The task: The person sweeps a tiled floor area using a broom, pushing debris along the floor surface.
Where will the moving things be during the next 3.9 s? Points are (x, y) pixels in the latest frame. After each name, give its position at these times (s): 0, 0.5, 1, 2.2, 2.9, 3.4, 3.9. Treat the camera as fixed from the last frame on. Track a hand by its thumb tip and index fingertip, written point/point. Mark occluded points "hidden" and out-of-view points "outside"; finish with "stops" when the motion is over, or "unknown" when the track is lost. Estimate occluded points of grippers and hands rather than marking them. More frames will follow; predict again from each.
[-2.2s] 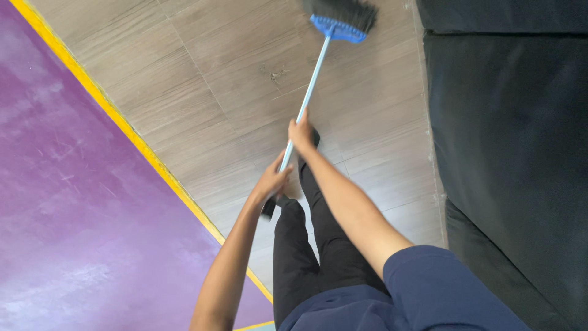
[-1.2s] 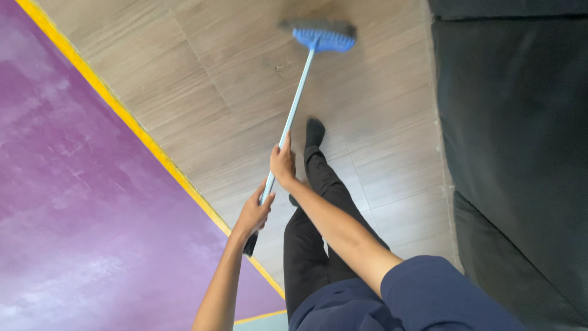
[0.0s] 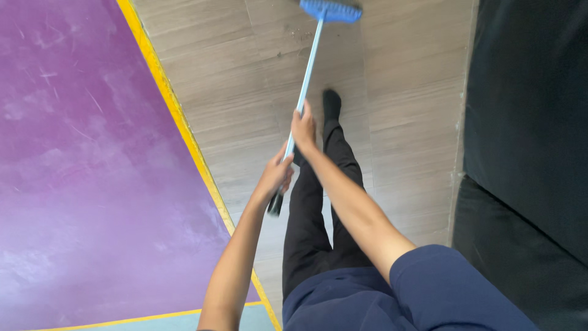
blue broom with black bristles: (305, 85) (317, 70) (302, 96) (371, 6) outside outside outside
left hand: (292, 156)/(290, 139) (309, 128)/(308, 112) (288, 172)/(287, 155) (352, 91)/(347, 75) outside outside outside
right hand: (296, 113)/(304, 102) (310, 92)/(322, 76) (291, 124)/(295, 120) (349, 36)/(354, 38) outside outside outside

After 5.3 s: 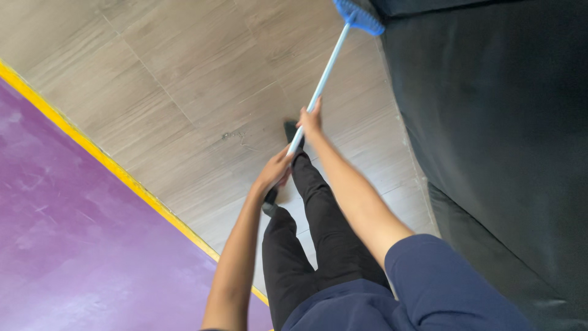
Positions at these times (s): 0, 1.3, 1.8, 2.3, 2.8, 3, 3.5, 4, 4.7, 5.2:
blue broom with black bristles: (322, 83) (249, 155) (260, 203) (244, 187) (261, 195) (275, 208) (191, 217) (93, 161) (93, 215) (44, 218)
left hand: (292, 155)/(295, 142) (253, 206)/(253, 191) (278, 260)/(278, 247) (259, 224)/(265, 219) (287, 235)/(301, 240) (304, 259)/(312, 255) (227, 218)/(221, 211) (121, 165)/(119, 157) (147, 203)/(142, 202) (96, 192)/(89, 189)
right hand: (303, 108)/(322, 95) (254, 162)/(263, 146) (269, 224)/(271, 209) (251, 197)/(254, 179) (279, 220)/(283, 226) (304, 239)/(309, 239) (233, 247)/(238, 242) (120, 241)/(117, 206) (111, 287)/(117, 281) (73, 286)/(77, 284)

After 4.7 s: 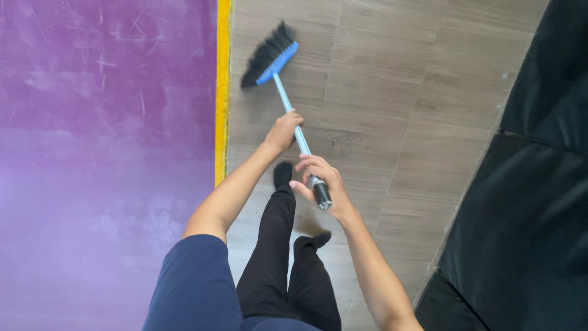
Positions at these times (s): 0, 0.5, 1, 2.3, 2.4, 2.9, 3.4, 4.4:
blue broom with black bristles: (287, 105) (261, 73) (301, 139) (326, 152) (311, 127) (301, 145) (369, 206) (387, 239)
left hand: (297, 130)/(300, 126) (271, 87)/(273, 79) (311, 147)/(312, 145) (330, 149)/(323, 149) (315, 127)/(308, 126) (304, 145)/(299, 139) (364, 196)/(360, 192) (376, 228)/(373, 225)
right hand: (293, 183)/(307, 181) (273, 156)/(286, 157) (316, 214)/(330, 216) (344, 246)/(360, 249) (328, 225)/(341, 227) (322, 220)/(333, 220) (385, 283)/(392, 288) (392, 315)/(400, 322)

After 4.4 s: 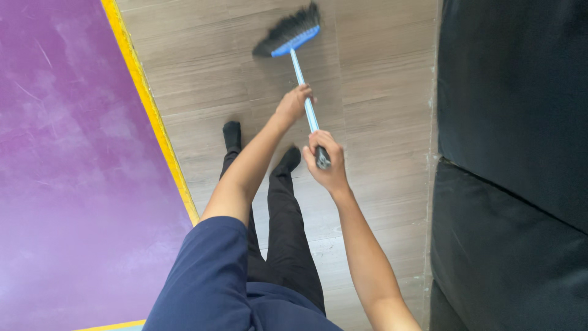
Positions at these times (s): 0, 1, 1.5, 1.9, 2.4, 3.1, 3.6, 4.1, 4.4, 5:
blue broom with black bristles: (301, 83) outside (110, 40) (186, 103) (291, 169) (280, 149) (321, 161) (321, 147) (324, 202) (307, 186)
left hand: (313, 101)/(310, 99) (152, 21)/(145, 12) (166, 67)/(157, 61) (222, 111)/(214, 105) (308, 173)/(308, 168) (299, 151)/(295, 146) (330, 164)/(333, 157) (330, 153)/(331, 146) (331, 203)/(336, 196) (318, 186)/(316, 179)
right hand: (307, 149)/(316, 152) (120, 77)/(132, 70) (127, 103)/(129, 94) (212, 161)/(210, 156) (325, 237)/(332, 238) (319, 215)/(324, 212) (360, 235)/(370, 240) (336, 217)/(345, 221) (339, 267)/(347, 272) (308, 259)/(313, 262)

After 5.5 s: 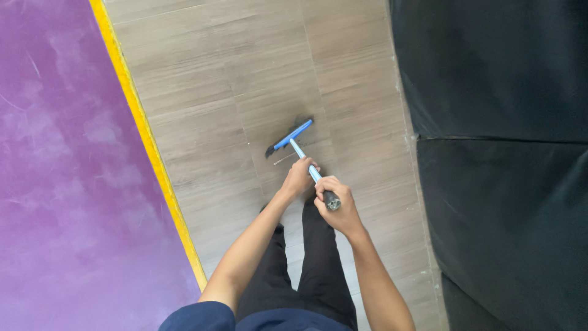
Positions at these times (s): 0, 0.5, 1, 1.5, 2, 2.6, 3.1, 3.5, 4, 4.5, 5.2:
blue broom with black bristles: (303, 157) (343, 35) outside (363, 64) (368, 6) (371, 77) (366, 110) (375, 117) (383, 118) (386, 116) (355, 145)
left hand: (315, 173)/(314, 167) (332, 63)/(344, 69) (366, 35)/(364, 32) (356, 108)/(353, 106) (364, 58)/(366, 58) (362, 109)/(360, 114) (356, 151)/(359, 152) (364, 149)/(365, 155) (358, 162)/(356, 156) (363, 159)/(362, 156) (340, 188)/(338, 184)
right hand: (317, 199)/(323, 198) (352, 89)/(356, 89) (389, 53)/(391, 43) (349, 86)/(348, 90) (357, 50)/(366, 41) (359, 95)/(358, 91) (349, 137)/(359, 126) (360, 137)/(367, 127) (359, 143)/(372, 135) (361, 145)/(376, 134) (332, 164)/(351, 153)

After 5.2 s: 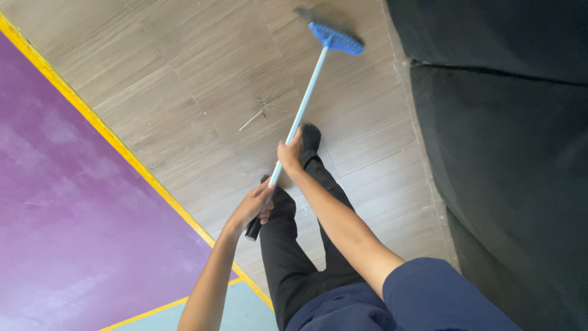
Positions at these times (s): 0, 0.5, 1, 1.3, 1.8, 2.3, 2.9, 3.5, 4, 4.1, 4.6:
blue broom with black bristles: (300, 117) (319, 98) (279, 139) (298, 123) (259, 189) (253, 143) (267, 197) (363, 131) (357, 144) (364, 131) (329, 173)
left hand: (271, 186)/(276, 176) (292, 154)/(295, 146) (251, 210)/(257, 198) (282, 184)/(280, 166) (250, 258)/(251, 240) (258, 193)/(262, 188) (258, 268)/(257, 260) (351, 181)/(351, 168) (336, 207)/(336, 194) (349, 190)/(347, 177) (312, 236)/(311, 220)
right hand: (282, 137)/(303, 122) (305, 119)/(322, 102) (264, 154)/(282, 142) (292, 138)/(301, 123) (252, 212)/(264, 195) (256, 162)/(273, 139) (261, 210)/(272, 193) (354, 134)/(360, 125) (343, 157)/(355, 146) (353, 140)/(365, 130) (315, 191)/(327, 179)

